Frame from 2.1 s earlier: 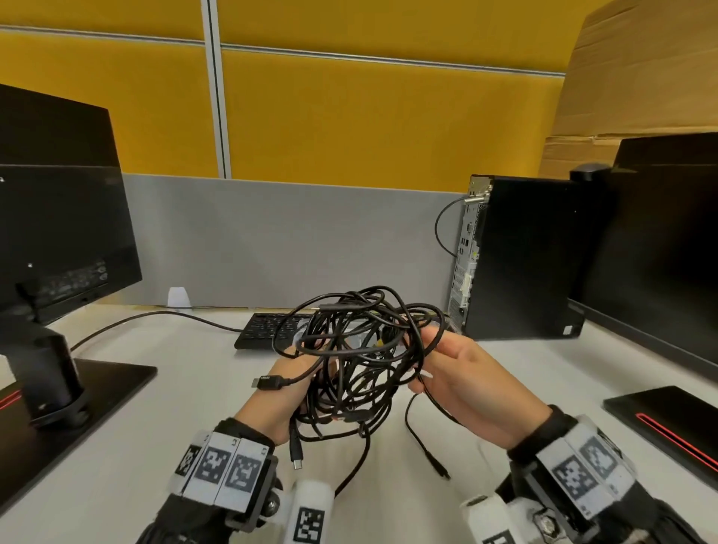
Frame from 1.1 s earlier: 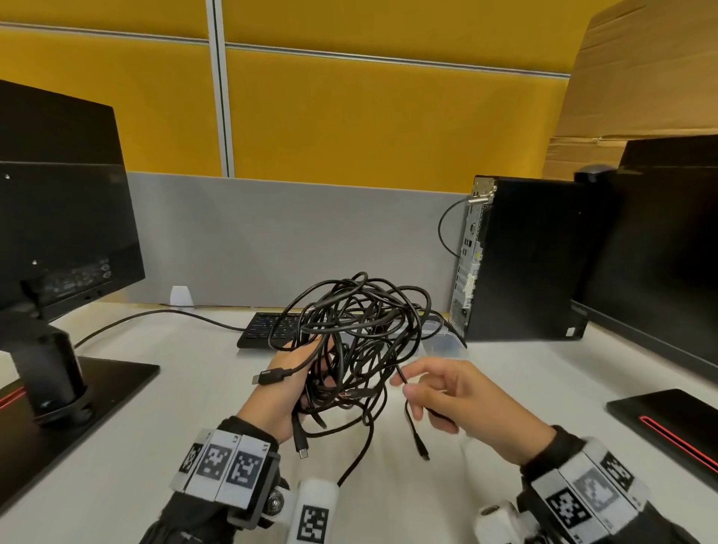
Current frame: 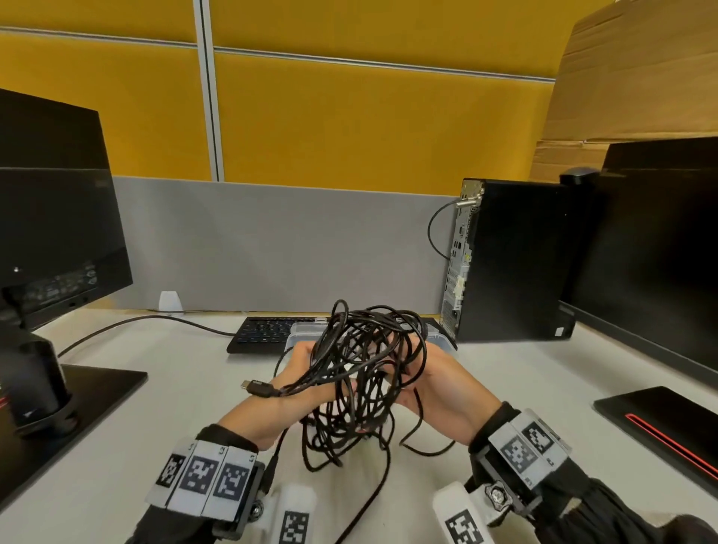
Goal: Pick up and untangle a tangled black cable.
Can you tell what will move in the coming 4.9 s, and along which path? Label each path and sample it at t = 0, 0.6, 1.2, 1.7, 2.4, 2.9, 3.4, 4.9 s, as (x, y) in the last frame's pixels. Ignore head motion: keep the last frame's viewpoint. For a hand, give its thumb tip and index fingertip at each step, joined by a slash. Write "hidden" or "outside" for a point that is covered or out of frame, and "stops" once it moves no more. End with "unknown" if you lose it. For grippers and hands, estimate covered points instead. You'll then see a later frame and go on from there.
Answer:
tangled black cable bundle: (359, 376) (393, 377) (384, 404) (380, 431) (416, 418) (397, 428) (398, 434) (415, 403)
left hand: (360, 385)/(344, 352) (303, 356)/(309, 319) (334, 363)/(336, 384) (334, 343)/(353, 358) (232, 293)/(217, 279) (299, 304)/(314, 330) (361, 359)/(350, 320) (357, 390)/(349, 398)
right hand: (382, 340)/(366, 344) (423, 336)/(409, 336) (407, 343)/(396, 351) (311, 358)/(308, 328) (393, 350)/(424, 376) (368, 360)/(400, 374) (360, 362)/(383, 362) (434, 387)/(448, 382)

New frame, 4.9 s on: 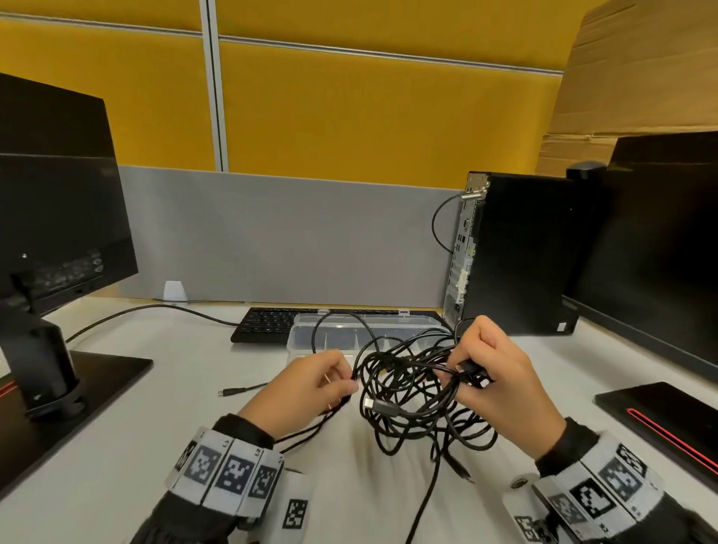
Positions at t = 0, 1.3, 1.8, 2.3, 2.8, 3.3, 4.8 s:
tangled black cable bundle: (417, 393) (415, 419) (413, 428) (398, 432) (416, 422) (335, 358) (329, 354)
left hand: (359, 379)/(352, 387) (370, 383)/(344, 330) (331, 340)/(354, 341) (260, 310)/(240, 289) (415, 444)/(416, 357) (312, 349)/(321, 326) (303, 333)/(301, 340)
right hand: (437, 377)/(450, 372) (378, 340)/(387, 355) (394, 331)/(383, 342) (461, 311)/(466, 335) (453, 333)/(498, 342) (545, 322)/(535, 308) (386, 322)/(373, 346)

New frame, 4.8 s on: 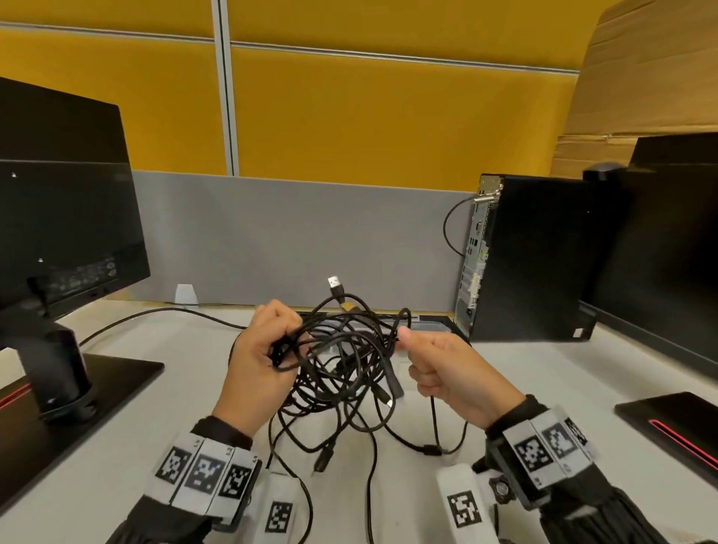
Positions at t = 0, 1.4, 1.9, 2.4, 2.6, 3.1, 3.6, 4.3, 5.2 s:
tangled black cable bundle: (340, 361) (336, 392) (331, 390) (325, 386) (322, 390) (346, 395) (358, 397) (369, 405) (362, 404)
left hand: (314, 339)/(311, 347) (300, 320)/(286, 362) (298, 320)/(298, 327) (285, 313)/(284, 321) (287, 313)/(284, 326) (302, 330)/(295, 315) (298, 360)/(307, 343) (337, 377)/(326, 359) (329, 331)/(295, 280)
right hand: (398, 329)/(385, 353) (459, 318)/(459, 330) (441, 325)/(435, 332) (359, 335)/(358, 349) (335, 389)/(350, 380) (377, 375)/(375, 382) (403, 367)/(405, 381) (408, 364)/(408, 369) (401, 358)/(409, 372)

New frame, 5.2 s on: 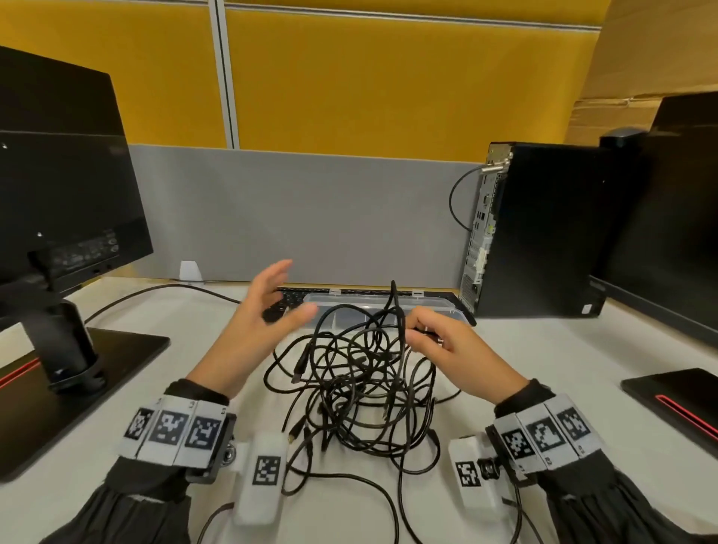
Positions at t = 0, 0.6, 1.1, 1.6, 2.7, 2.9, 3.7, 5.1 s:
tangled black cable bundle: (361, 376) (343, 379) (335, 372) (335, 372) (336, 371) (336, 370) (357, 359) (362, 369)
thin black cable: hidden (435, 298) (521, 437) (541, 424) (566, 373) stops
left hand: (326, 303)/(293, 252) (312, 355)/(316, 354) (301, 342)/(301, 346) (304, 344)/(304, 346) (299, 332)/(303, 342) (301, 325)/(309, 336) (308, 290)/(324, 309) (320, 363)/(345, 312)
right hand: (402, 331)/(409, 345) (580, 193)/(573, 199) (480, 391)/(485, 372) (558, 412)/(544, 407) (635, 330)/(635, 336) (580, 282)/(598, 258) (405, 317)/(414, 279) (408, 321)/(395, 352)

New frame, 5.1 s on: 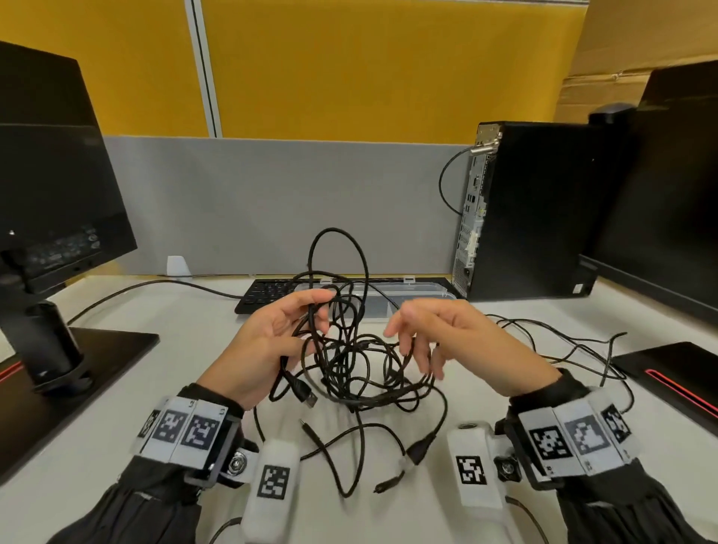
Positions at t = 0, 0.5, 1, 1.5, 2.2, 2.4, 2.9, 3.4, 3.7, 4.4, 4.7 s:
tangled black cable bundle: (353, 357) (352, 350) (345, 354) (340, 352) (336, 325) (335, 335) (322, 344) (326, 342) (321, 353) (308, 341) (302, 339)
left hand: (311, 353)/(335, 300) (309, 348)/(324, 302) (310, 336)/(310, 290) (290, 330)/(295, 278) (262, 324)/(261, 270) (270, 327)/(274, 276) (271, 325)/(277, 278) (271, 322)/(272, 271) (263, 323)/(265, 272) stops
right hand: (398, 306)/(386, 338) (349, 320)/(355, 331) (361, 338)/(356, 326) (358, 332)/(367, 340) (534, 268)/(535, 266) (489, 265)/(492, 267) (344, 365)/(361, 372) (387, 291)/(390, 315) (515, 253)/(520, 275) (324, 405)/(339, 400) (316, 368)/(331, 385)

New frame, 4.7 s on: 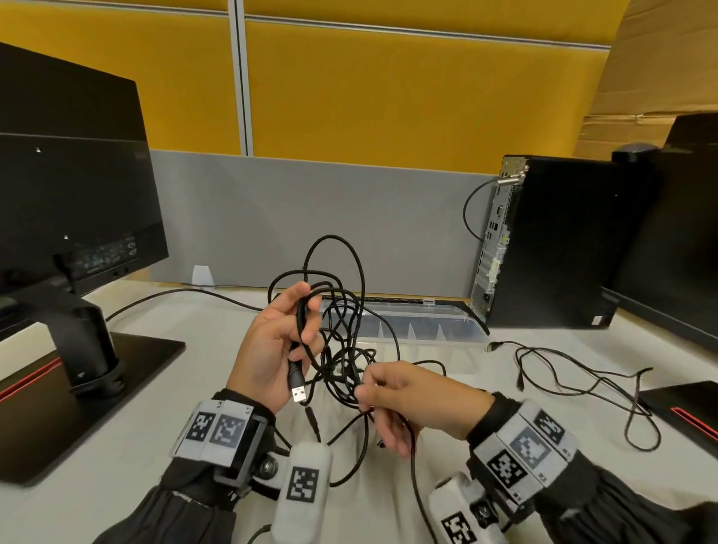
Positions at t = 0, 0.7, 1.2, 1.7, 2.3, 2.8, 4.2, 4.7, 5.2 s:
tangled black cable bundle: (340, 357) (357, 363) (365, 345) (371, 376) (366, 367) (366, 372) (359, 377) (358, 367) (353, 346)
left hand: (306, 342)/(315, 293) (284, 297)/(301, 299) (271, 288)/(256, 307) (292, 301)/(279, 311) (291, 301)/(277, 310) (301, 306)/(285, 313) (293, 310)/(277, 311) (290, 309)/(275, 305) (286, 304)/(270, 301)
right hand: (351, 385)/(366, 404) (386, 358)/(392, 365) (518, 266)/(517, 279) (456, 357)/(456, 336) (445, 270)/(439, 291) (499, 280)/(506, 263) (559, 336)/(564, 342) (451, 356)/(430, 337) (416, 324)/(428, 336)

